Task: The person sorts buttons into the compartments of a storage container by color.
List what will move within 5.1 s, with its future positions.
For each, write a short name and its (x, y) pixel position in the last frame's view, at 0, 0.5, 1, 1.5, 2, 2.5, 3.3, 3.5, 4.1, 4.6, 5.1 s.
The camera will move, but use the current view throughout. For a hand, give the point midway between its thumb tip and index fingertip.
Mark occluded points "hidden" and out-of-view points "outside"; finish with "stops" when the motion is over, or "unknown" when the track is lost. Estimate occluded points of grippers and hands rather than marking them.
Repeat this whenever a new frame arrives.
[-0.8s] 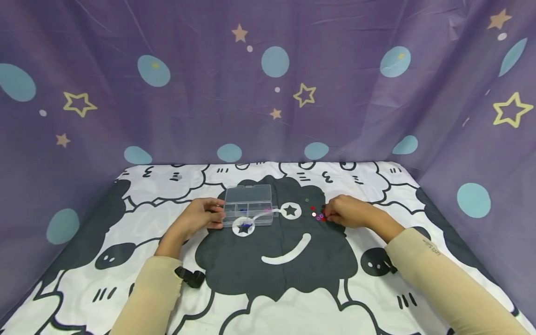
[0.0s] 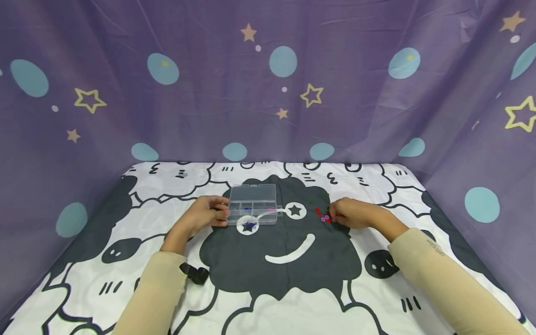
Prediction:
pink button: (330, 217) (330, 216) (330, 210) (312, 203) (291, 203) (278, 202) (270, 207) stops
right hand: (331, 220) (330, 216) (327, 210) (308, 204) (287, 202) (275, 201) (271, 201) (276, 202) (295, 202) (312, 211) (323, 219)

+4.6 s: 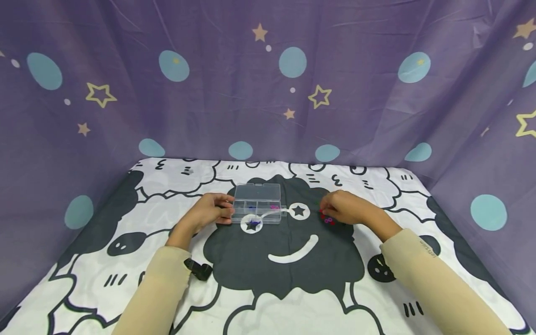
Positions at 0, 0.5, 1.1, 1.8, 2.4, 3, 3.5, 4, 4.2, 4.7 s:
pink button: (330, 220) (330, 220) (330, 219) (330, 217) (326, 209) (307, 205) (287, 204) (276, 204) (276, 205) (275, 208)
right hand: (316, 212) (327, 220) (325, 221) (328, 216) (321, 209) (300, 205) (282, 203) (276, 203) stops

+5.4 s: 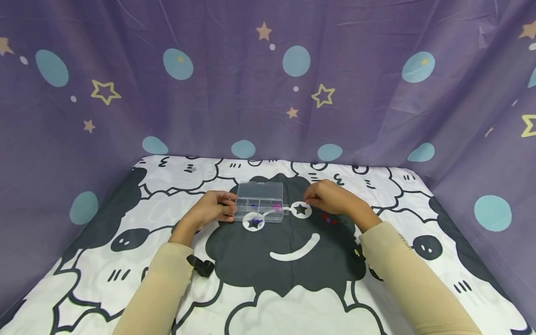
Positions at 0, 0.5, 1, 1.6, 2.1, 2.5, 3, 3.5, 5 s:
pink button: (328, 220) (328, 220) (328, 220) (327, 218) (326, 216) (322, 210) (311, 204) (293, 201) (277, 207)
right hand: (299, 202) (314, 211) (321, 220) (323, 220) (323, 218) (319, 213) (308, 205) (290, 202) (286, 198)

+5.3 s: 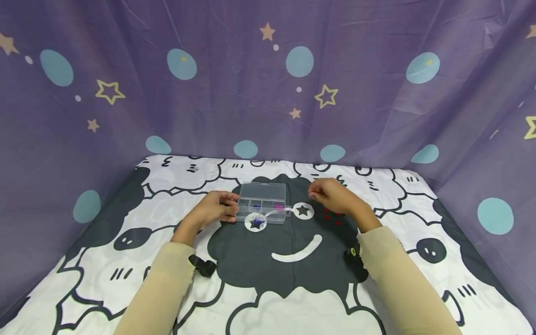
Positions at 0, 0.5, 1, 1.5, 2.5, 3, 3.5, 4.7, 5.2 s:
dark brown button: hidden (339, 210) (339, 210) (341, 210) (342, 211) (331, 208) (313, 205) (277, 212) (277, 216)
right hand: (303, 195) (324, 196) (337, 206) (338, 214) (339, 213) (325, 208) (307, 205) (272, 211) (287, 206)

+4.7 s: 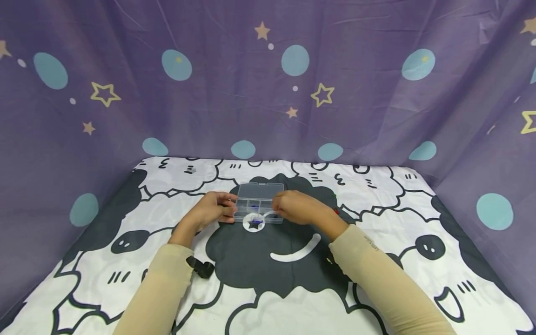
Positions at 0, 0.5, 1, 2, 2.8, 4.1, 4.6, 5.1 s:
dark brown button: hidden hidden hidden (336, 209) (336, 206) (294, 196) (281, 204) (277, 212)
right hand: (270, 211) (284, 206) (311, 204) (330, 209) (331, 207) (288, 197) (276, 204) (272, 211)

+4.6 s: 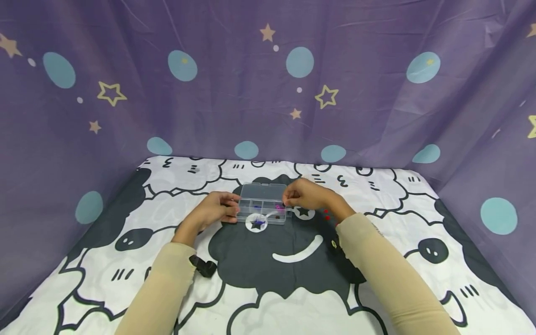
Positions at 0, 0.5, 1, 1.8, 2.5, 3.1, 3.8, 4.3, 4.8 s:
dark brown button: (284, 205) (280, 212) (282, 217) stops
dark brown button: hidden hidden hidden hidden (342, 214) (340, 214) (342, 213) (336, 209) (318, 206)
right hand: (279, 204) (275, 211) (281, 208) (312, 209) (337, 214) (335, 216) (337, 214) (330, 210) (312, 207)

